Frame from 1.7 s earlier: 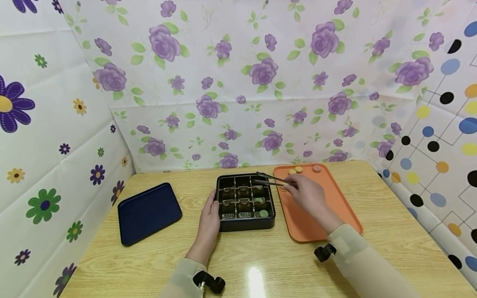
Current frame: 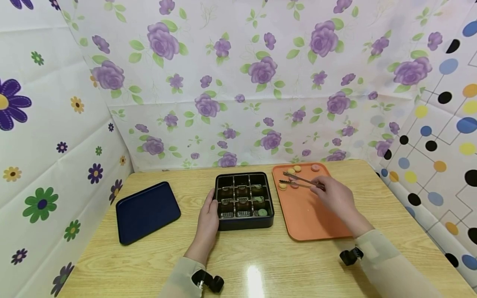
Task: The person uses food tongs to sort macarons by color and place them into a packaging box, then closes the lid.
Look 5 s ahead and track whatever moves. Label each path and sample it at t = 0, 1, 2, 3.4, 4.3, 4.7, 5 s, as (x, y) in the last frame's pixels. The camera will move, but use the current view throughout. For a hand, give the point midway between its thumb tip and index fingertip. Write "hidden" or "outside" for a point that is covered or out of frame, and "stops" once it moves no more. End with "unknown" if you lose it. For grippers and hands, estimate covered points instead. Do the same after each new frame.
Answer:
metal food tongs: (302, 181) (303, 187) (302, 188) (300, 184) (285, 185) (277, 190) (271, 196)
yellow macaron: (282, 185) (282, 185) (283, 185) (281, 179) (265, 181) (256, 188) (249, 194)
right hand: (306, 185) (305, 190) (305, 191) (305, 187) (291, 188) (284, 193) (277, 197)

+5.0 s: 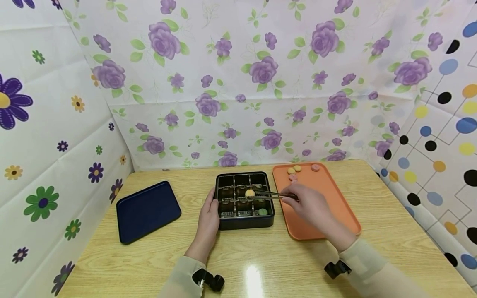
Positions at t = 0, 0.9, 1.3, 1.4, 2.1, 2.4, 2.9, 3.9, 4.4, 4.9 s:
metal food tongs: (271, 195) (264, 204) (263, 206) (263, 205) (266, 201) (270, 197) (279, 189) (300, 175) (306, 172) (313, 171)
yellow macaron: (250, 194) (242, 204) (242, 207) (244, 214) stops
right hand: (278, 197) (270, 204) (270, 205) (270, 205) (273, 201) (276, 197) (284, 191) (305, 178) (310, 175) (318, 175)

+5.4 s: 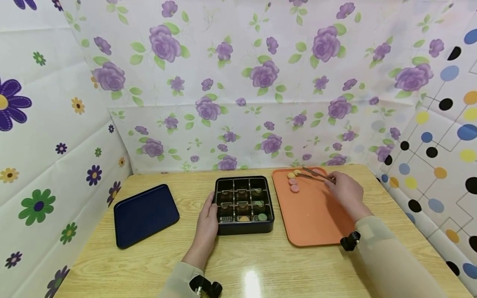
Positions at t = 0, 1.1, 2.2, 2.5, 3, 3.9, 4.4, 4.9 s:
metal food tongs: (315, 175) (313, 177) (311, 173) (303, 173) (291, 179) (278, 189) (271, 192) (264, 196)
yellow macaron: (297, 172) (297, 172) (294, 167) (286, 168) (272, 174) (259, 185) (251, 190) (244, 194)
right hand: (320, 180) (317, 181) (314, 177) (307, 176) (297, 182) (284, 191) (277, 195) (271, 196)

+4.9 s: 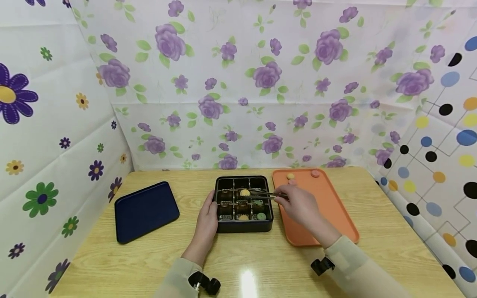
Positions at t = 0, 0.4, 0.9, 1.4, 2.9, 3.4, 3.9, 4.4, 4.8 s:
metal food tongs: (264, 195) (263, 195) (270, 189) (285, 179) (310, 178) (313, 179) (310, 178) (306, 178) (305, 178)
right hand: (270, 196) (269, 196) (275, 191) (289, 183) (315, 183) (318, 185) (315, 184) (309, 182) (308, 181)

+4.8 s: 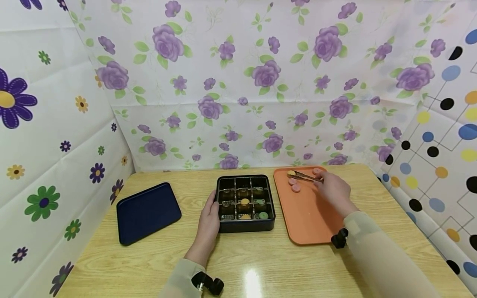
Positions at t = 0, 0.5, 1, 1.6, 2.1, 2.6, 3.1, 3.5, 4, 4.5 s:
metal food tongs: (306, 176) (306, 177) (304, 175) (290, 176) (280, 179) (266, 183) (264, 184) (263, 184) (267, 183) (281, 181)
yellow macaron: (291, 173) (291, 174) (289, 170) (274, 170) (262, 174) (247, 179) (245, 181) (244, 189) stops
right hand: (310, 180) (310, 181) (308, 178) (296, 180) (284, 182) (271, 185) (267, 186) (267, 186) (271, 186) (285, 186)

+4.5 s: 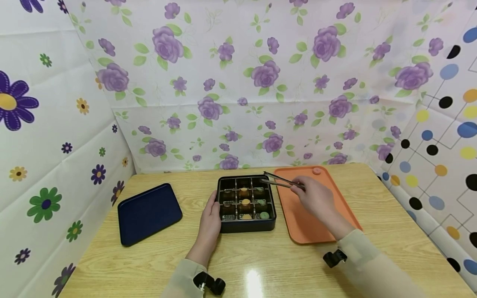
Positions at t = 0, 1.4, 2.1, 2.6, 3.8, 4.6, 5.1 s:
metal food tongs: (282, 180) (317, 191) (316, 192) (314, 192) (310, 189) (282, 189) (261, 197)
pink macaron: (296, 188) (296, 188) (296, 188) (296, 188) (292, 183) (261, 185) (241, 195)
right hand: (286, 185) (321, 196) (320, 198) (319, 197) (314, 193) (288, 193) (268, 198)

